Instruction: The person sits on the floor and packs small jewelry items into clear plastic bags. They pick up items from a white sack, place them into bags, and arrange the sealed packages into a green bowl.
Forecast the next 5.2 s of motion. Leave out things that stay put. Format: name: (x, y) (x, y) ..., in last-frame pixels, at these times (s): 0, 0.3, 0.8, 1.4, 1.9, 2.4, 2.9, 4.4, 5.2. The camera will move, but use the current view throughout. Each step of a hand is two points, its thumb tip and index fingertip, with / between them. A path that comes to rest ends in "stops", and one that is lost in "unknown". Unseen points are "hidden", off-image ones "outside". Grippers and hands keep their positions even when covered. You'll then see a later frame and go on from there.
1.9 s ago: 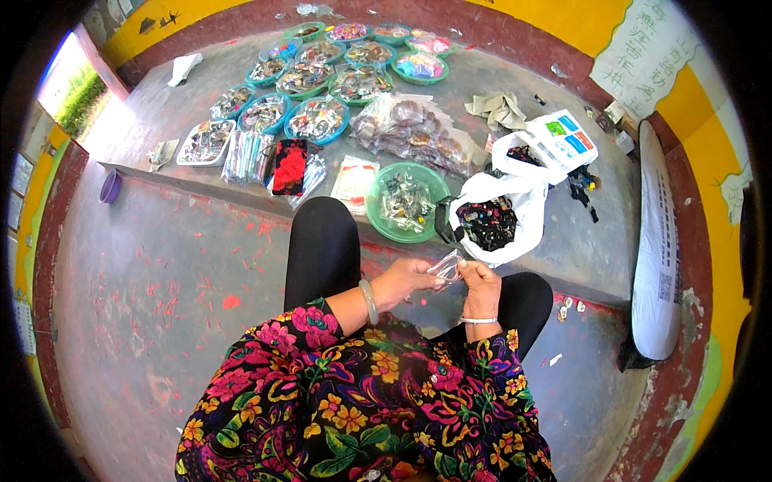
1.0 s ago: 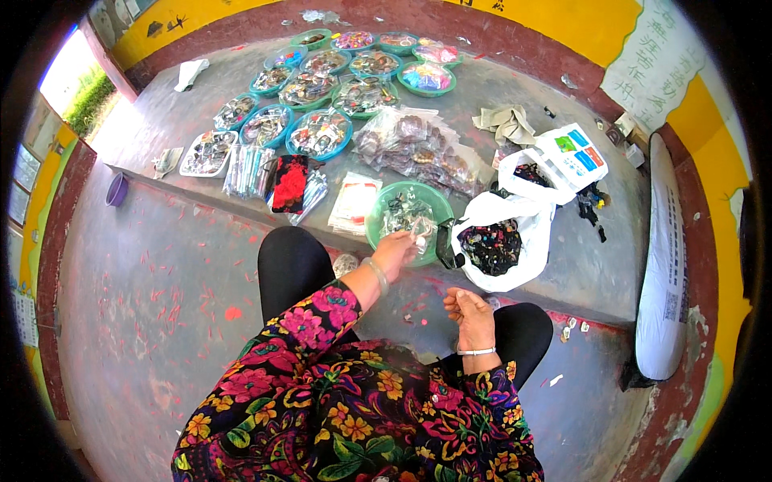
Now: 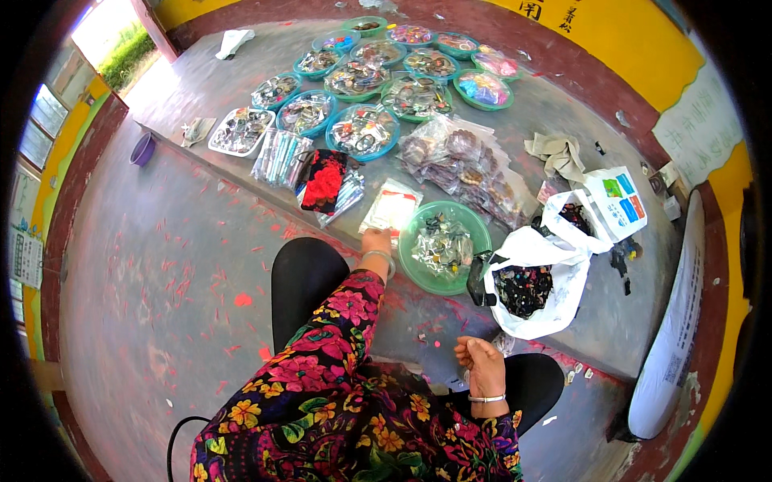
small clear bag with red seal strip: hidden hidden hidden (396, 206) (454, 286) (467, 321) (469, 328) (469, 330) (475, 336)
left hand: (388, 231)/(381, 234) (396, 235)/(386, 236) (386, 235)/(383, 238) (401, 211)/(403, 213) (446, 288)/(451, 297) (454, 312)/(456, 317) (459, 331)/(458, 331) (455, 339)/(460, 336) (452, 341)/(461, 342)
right hand: (472, 341)/(461, 340) (469, 341)/(458, 341) (466, 340)/(455, 340) (465, 339)/(453, 340) (473, 341)/(488, 324) (475, 337)/(470, 334) (465, 343)/(464, 339) (464, 346)/(464, 345) (471, 349)/(472, 351)

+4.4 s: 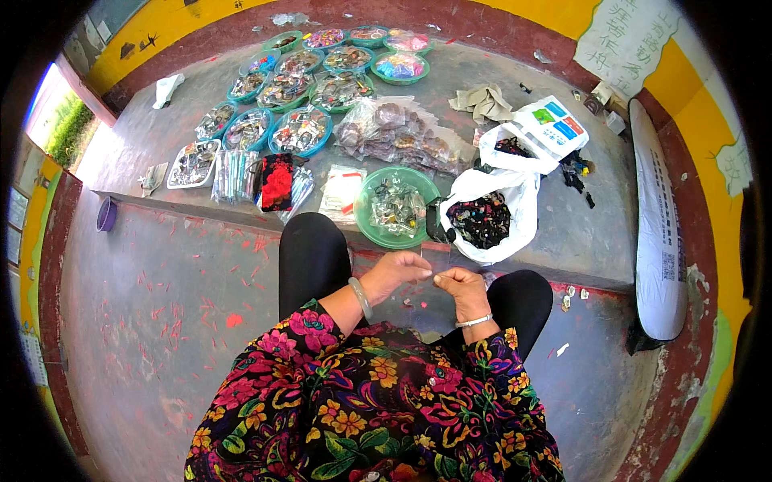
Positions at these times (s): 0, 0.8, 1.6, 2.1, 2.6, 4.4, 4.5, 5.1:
small clear bag with red seal strip: (435, 263) (442, 265) (435, 265) (435, 265) (435, 265) (431, 279) stops

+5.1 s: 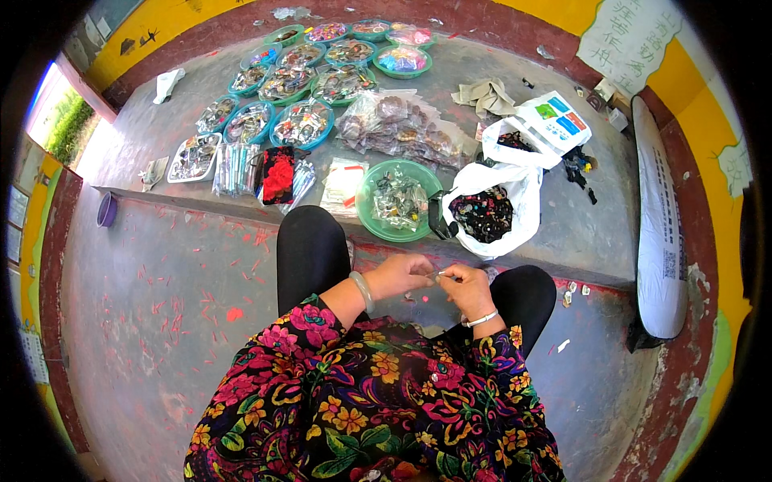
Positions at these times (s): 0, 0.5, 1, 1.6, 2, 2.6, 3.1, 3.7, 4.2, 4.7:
small clear bag with red seal strip: (434, 276) (432, 275) (433, 279) (435, 274) (434, 277) (432, 271) (431, 272) (434, 273) (421, 256) (422, 228)
left hand: (429, 281)/(430, 276) (427, 286)/(429, 281) (428, 286)/(430, 281) (423, 278)/(431, 274) (424, 280)/(434, 277) (419, 280)/(435, 264) (426, 276)/(432, 272) (431, 276)/(438, 264) (424, 255)/(428, 251) (419, 234)/(419, 233)
right hand: (440, 278)/(441, 276) (440, 278)/(439, 277) (438, 284)/(438, 285) (442, 279)/(438, 279) (443, 275)/(438, 279) (446, 273)/(438, 269) (446, 278)/(439, 268) (446, 276)/(444, 266) (436, 275)/(432, 252) (506, 215)/(506, 217)

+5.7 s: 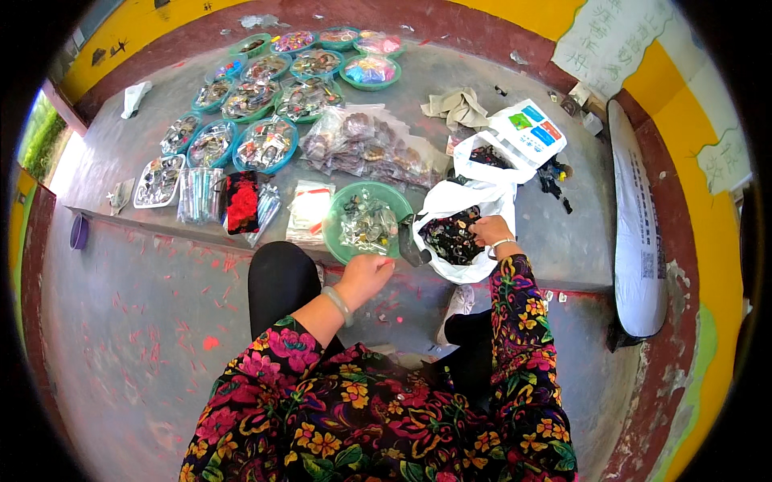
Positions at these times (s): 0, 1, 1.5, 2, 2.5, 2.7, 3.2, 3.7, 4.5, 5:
small clear bag with red seal strip: (392, 254) (404, 261) (402, 270) (402, 273) (402, 271) (402, 271) (403, 268) (404, 271) (399, 273) (399, 265)
black band with gold charm: hidden (414, 258) (408, 267) (404, 271) (402, 269) (402, 269) (405, 266) (404, 273) (399, 276) (401, 270)
left hand: (393, 266)/(390, 263) (394, 266)/(395, 270) (395, 272)/(396, 275) (395, 274)/(397, 271) (396, 271)/(400, 268) (396, 272)/(401, 266) (394, 266)/(403, 265) (398, 264)/(408, 263) (392, 258)/(405, 257) (391, 256)/(403, 251)
right hand: (471, 231)/(473, 232) (430, 250)/(421, 243) (418, 259)/(412, 257) (411, 266)/(410, 264) (413, 265)/(410, 263) (412, 264)/(411, 262) (416, 262)/(411, 256) (420, 261)/(413, 258) (413, 269)/(408, 259) (409, 258)/(412, 255)

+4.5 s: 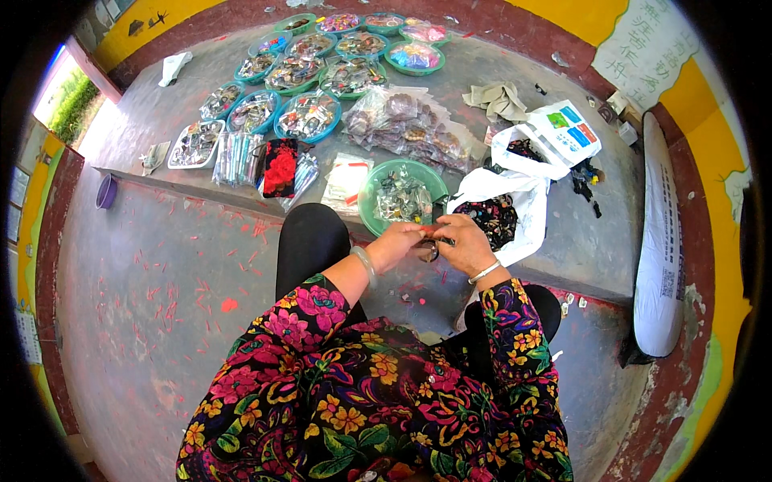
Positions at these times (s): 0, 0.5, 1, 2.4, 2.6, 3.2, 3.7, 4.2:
right hand: (443, 244)/(439, 234) (440, 233)/(443, 231) (441, 226)/(439, 227) (435, 239)/(439, 244) stops

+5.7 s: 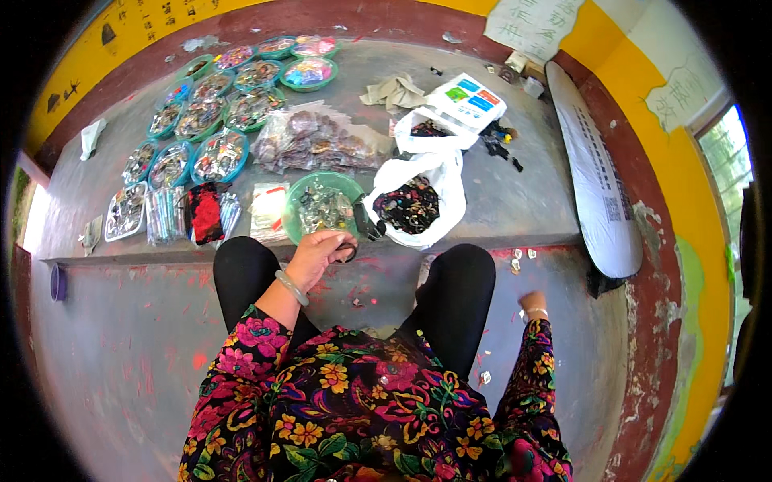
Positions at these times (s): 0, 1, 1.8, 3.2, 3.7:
small clear bag with red seal strip: (345, 252) (341, 270) (356, 284) (369, 300) (368, 305)
black band with gold charm: (345, 252) (342, 272) (356, 287) (371, 301) (369, 302)
left hand: (340, 236)/(350, 236) (335, 255)/(346, 257) (347, 269)/(357, 264) (361, 278)/(368, 280) (353, 278)/(363, 278)
right hand: (530, 293)/(528, 294) (523, 308)/(522, 306) (367, 276)/(368, 270) (377, 281)/(372, 272) (380, 284)/(372, 281)

